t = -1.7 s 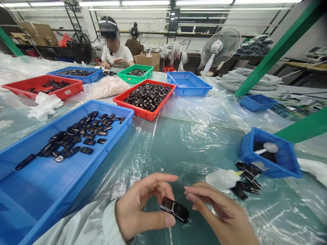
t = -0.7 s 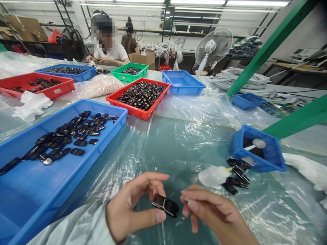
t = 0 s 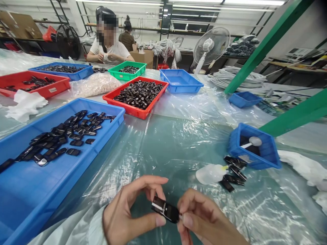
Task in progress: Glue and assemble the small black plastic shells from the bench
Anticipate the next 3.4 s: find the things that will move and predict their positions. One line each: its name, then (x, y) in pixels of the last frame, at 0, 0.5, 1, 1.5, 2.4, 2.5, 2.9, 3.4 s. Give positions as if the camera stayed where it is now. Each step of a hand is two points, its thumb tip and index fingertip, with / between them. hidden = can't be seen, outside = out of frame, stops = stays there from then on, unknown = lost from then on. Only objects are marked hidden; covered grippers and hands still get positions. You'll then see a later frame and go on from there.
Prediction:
translucent glue bottle with yellow nozzle: (210, 174) (210, 174) (210, 174) (210, 174) (280, 175) (281, 177) (246, 182) (231, 182)
small black plastic shell: hidden hidden hidden hidden (225, 189) (221, 191) (188, 192) (178, 201)
left hand: (165, 220)/(167, 182) (167, 223)/(167, 184) (164, 219)/(167, 185) (65, 156)/(35, 128) (221, 191)/(225, 186) (217, 191)/(220, 189) (190, 199)/(193, 189) (184, 208)/(186, 197)
right hand: (183, 213)/(183, 214) (183, 217)/(174, 207) (179, 213)/(171, 211) (253, 182)/(260, 171) (274, 171)/(266, 164) (273, 172)/(264, 165) (238, 179)/(235, 166) (224, 181)/(223, 169)

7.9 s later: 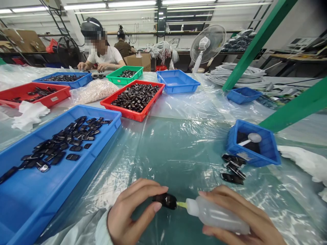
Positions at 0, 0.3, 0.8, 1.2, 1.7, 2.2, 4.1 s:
translucent glue bottle with yellow nozzle: hidden (213, 212) (206, 171) (202, 172) (202, 172) (202, 172) (202, 168)
small black plastic shell: (165, 200) (162, 197) (143, 168) (150, 183) (151, 186) (151, 189) hidden
left hand: (157, 201)/(169, 191) (156, 199)/(165, 187) (143, 173)/(144, 164) (148, 185)/(152, 177) (148, 188)/(154, 180) (147, 191)/(153, 183) (146, 192)/(146, 174)

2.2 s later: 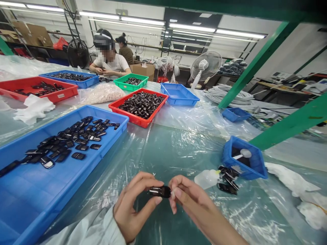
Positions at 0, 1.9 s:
left hand: (156, 194)/(163, 186) (154, 195)/(154, 177)
right hand: (174, 184)/(172, 193) (201, 179)/(205, 169)

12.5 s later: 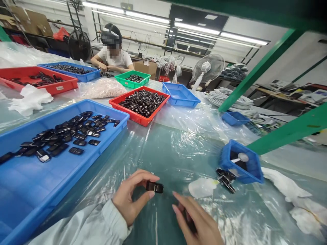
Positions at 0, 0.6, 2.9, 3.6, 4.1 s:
translucent glue bottle with yellow nozzle: (202, 188) (202, 188) (216, 189) (309, 202) (286, 199)
small black plastic shell: hidden hidden hidden (228, 176) (206, 171)
left hand: (154, 189)/(159, 181) (154, 189)/(159, 180) (156, 182)/(164, 169) (241, 183)/(236, 180) (214, 177)/(209, 172)
right hand: (174, 204)/(168, 191) (162, 195)/(160, 200) (206, 186)/(205, 177) (292, 186)/(282, 183) (270, 184)/(262, 179)

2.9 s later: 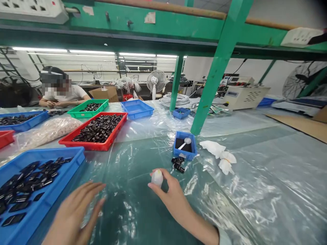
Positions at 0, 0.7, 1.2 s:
translucent glue bottle with yellow nozzle: (157, 179) (202, 158) (195, 161)
small black plastic shell: hidden (178, 162) (154, 168)
left hand: (112, 200)/(118, 184) (186, 163)/(184, 162) (159, 170)/(157, 167)
right hand: (151, 180)/(153, 173) (196, 151)/(194, 152) (188, 156)/(187, 155)

